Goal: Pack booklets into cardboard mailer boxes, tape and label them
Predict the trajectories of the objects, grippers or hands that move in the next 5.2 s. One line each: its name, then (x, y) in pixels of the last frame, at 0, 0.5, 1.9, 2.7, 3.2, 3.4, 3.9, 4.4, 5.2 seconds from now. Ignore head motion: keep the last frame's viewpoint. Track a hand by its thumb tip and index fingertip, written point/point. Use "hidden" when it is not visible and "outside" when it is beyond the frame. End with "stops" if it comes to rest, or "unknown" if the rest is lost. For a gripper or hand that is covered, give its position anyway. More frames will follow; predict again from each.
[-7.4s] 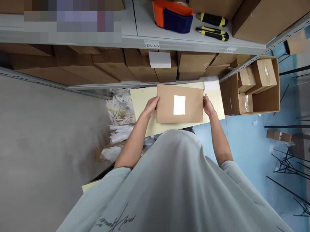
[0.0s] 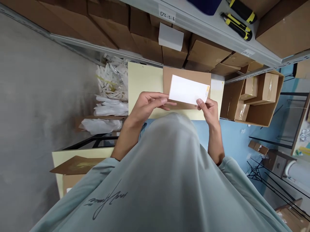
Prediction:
white shipping label with yellow corner: (189, 91) (187, 94) (195, 106) (199, 101) (193, 98) (192, 93) (193, 95) (194, 93) (197, 90)
white label backing paper: hidden hidden hidden (115, 75) (60, 46) (87, 71) hidden hidden hidden
left hand: (169, 98)/(170, 100) (169, 102)/(165, 102) (198, 111)/(193, 112) (120, 82)/(121, 82) (139, 68)/(137, 72) (175, 87)/(176, 94) (192, 90)/(187, 94) (190, 91)/(186, 94) (182, 87)/(179, 88)
right hand: (198, 99)/(197, 107) (196, 104)/(196, 111) (196, 114)/(195, 112) (209, 101)/(208, 107) (201, 102)/(200, 106) (196, 103)/(194, 103) (197, 109)/(193, 107) (197, 109)/(196, 108) (202, 95)/(202, 97)

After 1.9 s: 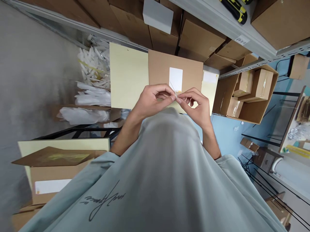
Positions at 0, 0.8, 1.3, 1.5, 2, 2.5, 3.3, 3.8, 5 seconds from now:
white shipping label with yellow corner: (174, 92) (183, 87) (176, 85) (175, 79) (179, 84) (181, 82) (183, 78) (179, 81) (177, 79)
white label backing paper: hidden (77, 48) outside (18, 29) hidden hidden hidden hidden hidden
left hand: (178, 98)/(172, 99) (91, 60)/(92, 61) (111, 43)/(110, 49) (154, 69)/(157, 79) (176, 76)/(172, 81) (176, 79)/(171, 82) (165, 73)/(163, 74) (175, 81)/(170, 82) (171, 79)/(168, 80)
right hand: (173, 99)/(175, 99) (191, 88)/(192, 95) (183, 89)/(184, 94) (179, 89)/(177, 90) (184, 99)/(180, 98) (184, 99)/(183, 99) (189, 84)/(189, 86) (184, 84)/(186, 89) (180, 77)/(183, 82)

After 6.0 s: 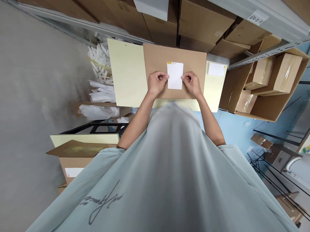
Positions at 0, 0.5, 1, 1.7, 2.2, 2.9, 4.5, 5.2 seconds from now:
taped brown cardboard mailer box: (175, 73) (175, 73) (175, 73) (175, 73) (175, 73) (175, 73) (171, 76) (250, 116)
white shipping label with yellow corner: (175, 75) (175, 76) (175, 76) (175, 76) (175, 76) (175, 76) (172, 76) (247, 116)
left hand: (169, 76)/(167, 77) (170, 76)/(167, 77) (169, 78)/(168, 78) (173, 79)/(167, 77) (171, 68)/(166, 70) (163, 66)/(165, 72) (147, 95)/(150, 90) (224, 125)/(221, 114)
right hand: (179, 74)/(182, 79) (176, 75)/(180, 79) (178, 74)/(181, 79) (178, 75)/(182, 79) (178, 64)/(182, 73) (185, 71)/(183, 74) (199, 98)/(199, 94) (257, 145)/(254, 139)

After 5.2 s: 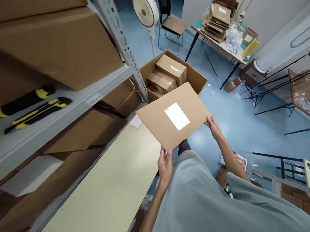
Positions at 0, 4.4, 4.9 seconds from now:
taped brown cardboard mailer box: (175, 116) (156, 74) (158, 87)
left hand: (169, 149)/(165, 140) (170, 104)/(168, 102) (165, 164)/(166, 159)
right hand: (207, 117)/(205, 111) (163, 82)/(160, 82) (165, 147)/(163, 145)

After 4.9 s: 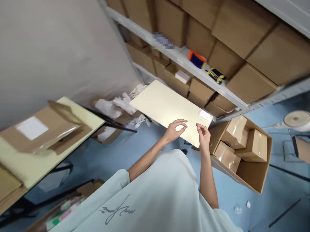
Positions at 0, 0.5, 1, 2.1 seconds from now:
left hand: (184, 128)/(186, 129) (23, 157)/(33, 154) outside outside
right hand: (197, 127)/(196, 127) (27, 152)/(44, 149) outside/(17, 135) outside

